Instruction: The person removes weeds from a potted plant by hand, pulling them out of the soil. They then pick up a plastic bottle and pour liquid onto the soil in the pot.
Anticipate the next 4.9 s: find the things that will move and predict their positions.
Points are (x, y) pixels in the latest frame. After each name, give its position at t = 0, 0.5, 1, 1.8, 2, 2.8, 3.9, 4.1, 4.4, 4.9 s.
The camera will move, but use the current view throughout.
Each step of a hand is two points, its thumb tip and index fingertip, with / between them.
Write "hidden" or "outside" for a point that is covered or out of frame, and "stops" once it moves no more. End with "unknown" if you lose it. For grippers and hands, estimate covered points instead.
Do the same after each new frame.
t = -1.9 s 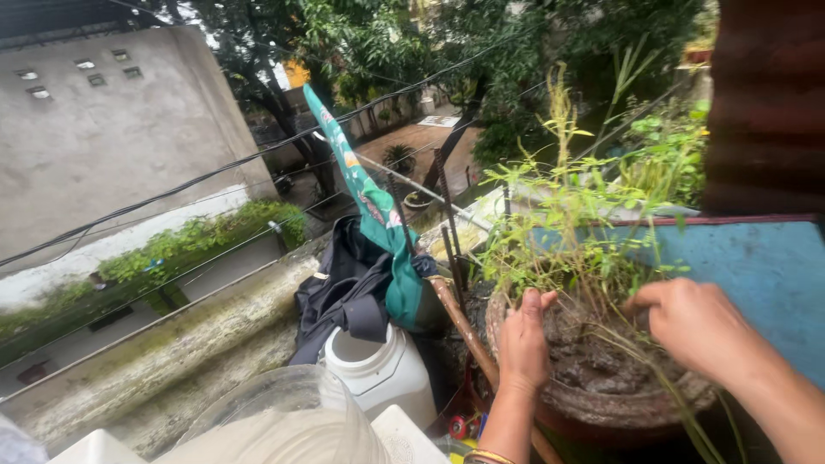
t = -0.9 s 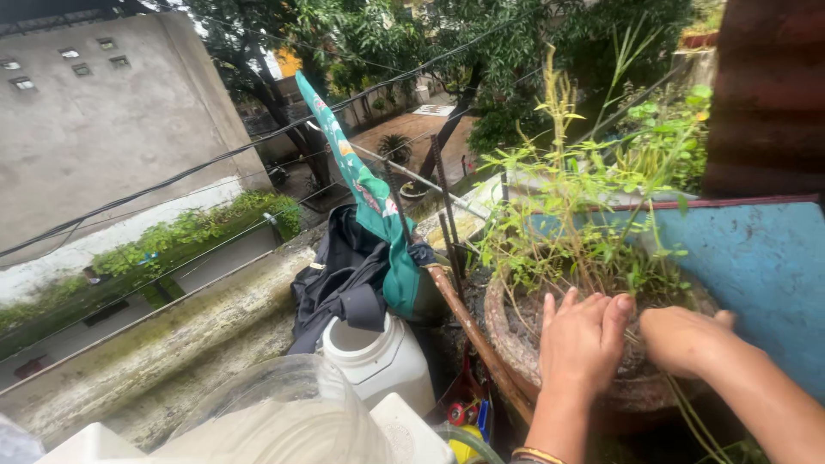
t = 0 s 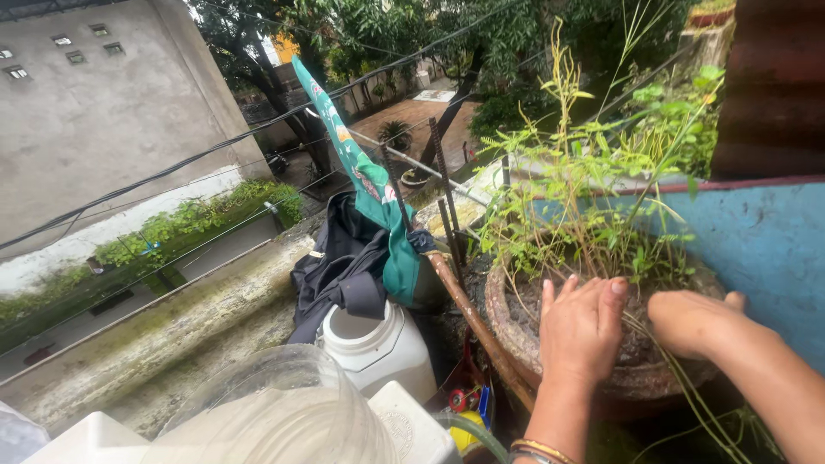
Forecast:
vine with heart-shaped leaves and thin stems: (673, 367) (673, 372) (648, 366) (618, 316) (610, 303) (593, 302) (619, 317) (625, 320) stops
left hand: (615, 281)/(621, 285) (612, 282)/(616, 287) (556, 275)/(582, 273) (516, 269)/(538, 264) (518, 271)/(539, 268) stops
right hand: (676, 328)/(663, 330) (665, 331)/(633, 316) (664, 338)/(646, 342) (604, 347)/(583, 342) (594, 343)/(567, 336) (617, 359)/(595, 359) (617, 339)/(573, 318) (640, 269)/(618, 247) (613, 357)/(598, 364) (601, 337)/(576, 329)

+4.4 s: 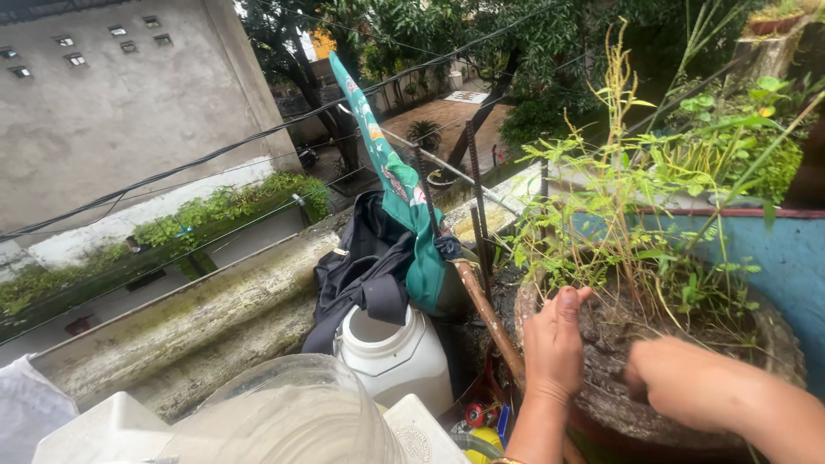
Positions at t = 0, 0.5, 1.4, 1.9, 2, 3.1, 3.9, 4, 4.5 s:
right hand: (662, 389)/(642, 394) (648, 365)/(618, 353) (616, 346)/(604, 324) (621, 358)/(606, 334) (618, 360)/(605, 341) (621, 354)/(607, 321) (625, 356)/(606, 317) stops

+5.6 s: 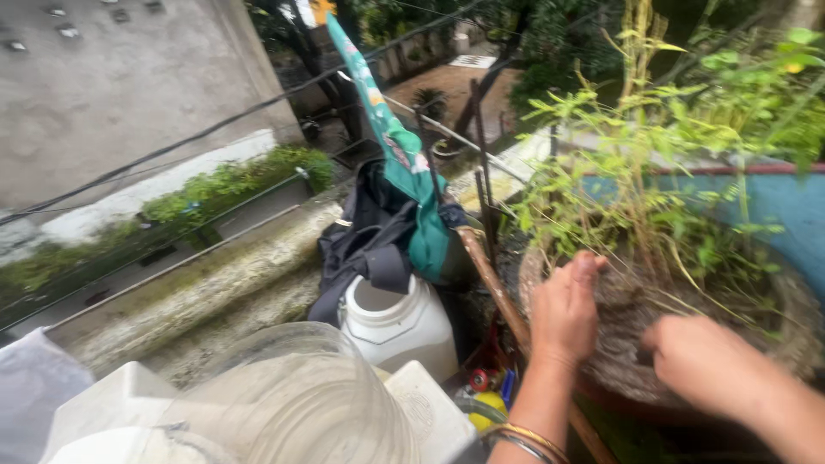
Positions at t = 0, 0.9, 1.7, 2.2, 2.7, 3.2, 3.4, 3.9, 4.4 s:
vine with heart-shaped leaves and thin stems: hidden hidden hidden (768, 429) (781, 432) (779, 426) (779, 423) (777, 418) (701, 335)
left hand: (585, 255)/(600, 261) (548, 254)/(584, 250) (549, 255)/(575, 248) (569, 255)/(587, 250) (572, 256)/(588, 250) (565, 252)/(586, 247) (563, 251)/(582, 246) (562, 253)/(581, 246) (549, 246)/(582, 240)
right hand: (664, 360)/(646, 357) (617, 303)/(602, 287) (605, 303)/(588, 300) (650, 334)/(628, 323) (664, 329)/(649, 318) (610, 318)/(602, 300) (618, 313)/(599, 286) (656, 321)/(635, 298) (713, 252)/(690, 246)

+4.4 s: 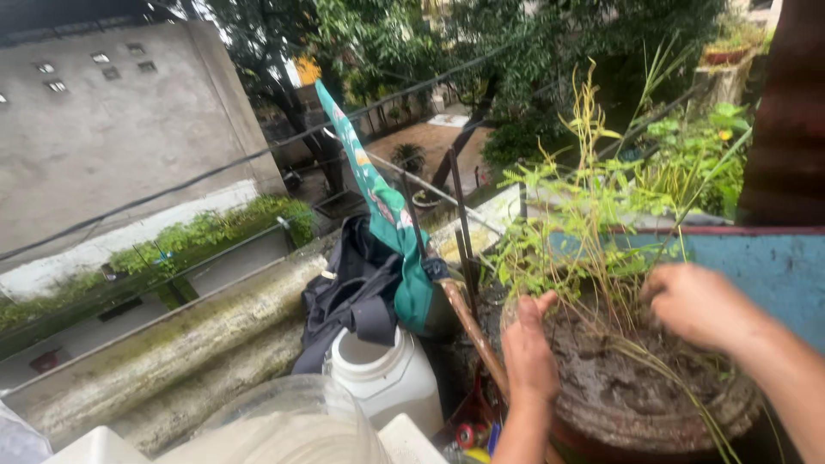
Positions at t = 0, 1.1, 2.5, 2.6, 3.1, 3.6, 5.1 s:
vine with heart-shaped leaves and thin stems: (664, 378) (674, 381) (672, 378) (674, 373) (609, 328) (594, 316) outside
left hand: (523, 299)/(552, 292) (597, 294)/(558, 292) (579, 295)/(561, 290) (552, 294)/(556, 281) (555, 297)/(558, 286) (556, 291)/(560, 282) (758, 420)/(747, 394)
right hand: (665, 300)/(646, 295) (616, 323)/(609, 323) (640, 329)/(625, 310) (644, 320)/(642, 304) (622, 339)/(625, 333) (605, 329)/(607, 324) (805, 445)/(801, 434)

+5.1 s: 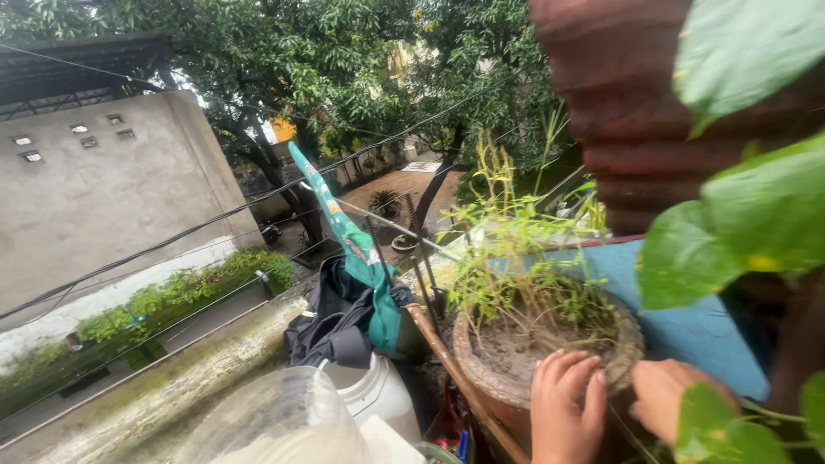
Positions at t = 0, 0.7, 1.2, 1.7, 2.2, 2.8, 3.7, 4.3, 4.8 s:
vine with heart-shaped leaves and thin stems: (715, 419) (747, 423) (768, 442) (797, 450) (759, 428) (758, 415) (763, 426) (753, 418) (734, 400)
left hand: (599, 377)/(595, 361) outside outside outside outside (721, 460)/(709, 432) outside/(726, 436) outside outside
right hand: (652, 400)/(652, 394) outside outside outside outside/(814, 462) outside/(811, 441) outside outside outside

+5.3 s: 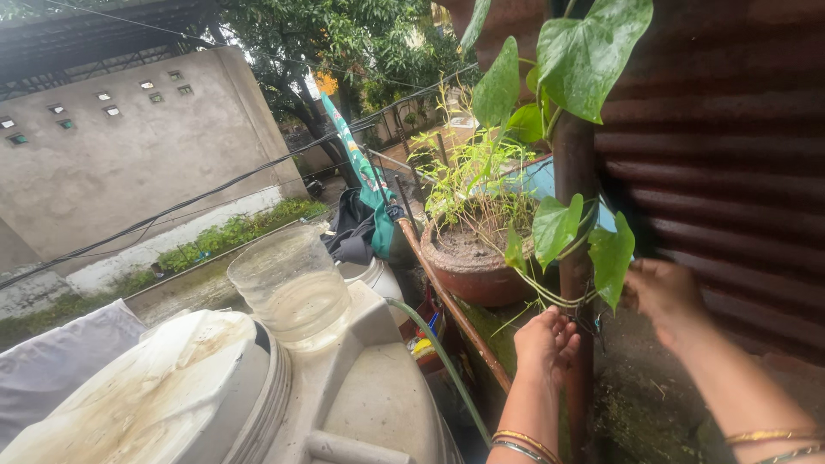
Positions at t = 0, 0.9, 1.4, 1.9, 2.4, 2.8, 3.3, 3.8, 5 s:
vine with heart-shaped leaves and thin stems: (565, 247) (571, 253) (582, 243) (572, 240) (553, 223) (553, 223) hidden hidden hidden
left hand: (550, 308)/(556, 308) (565, 303)/(563, 302) (560, 285)/(557, 279) (495, 285)/(495, 277) (436, 252)/(435, 238) (430, 232)/(431, 227) (302, 217)/(307, 211) (264, 233)/(267, 225) (322, 278)/(323, 282)
right hand: (613, 268)/(610, 277) (613, 281)/(607, 284) (612, 263)/(607, 274) (525, 335)/(530, 325) (503, 246)/(492, 229) (465, 234)/(456, 227) (332, 219)/(327, 217) (302, 267)/(296, 259) (351, 304)/(339, 300)

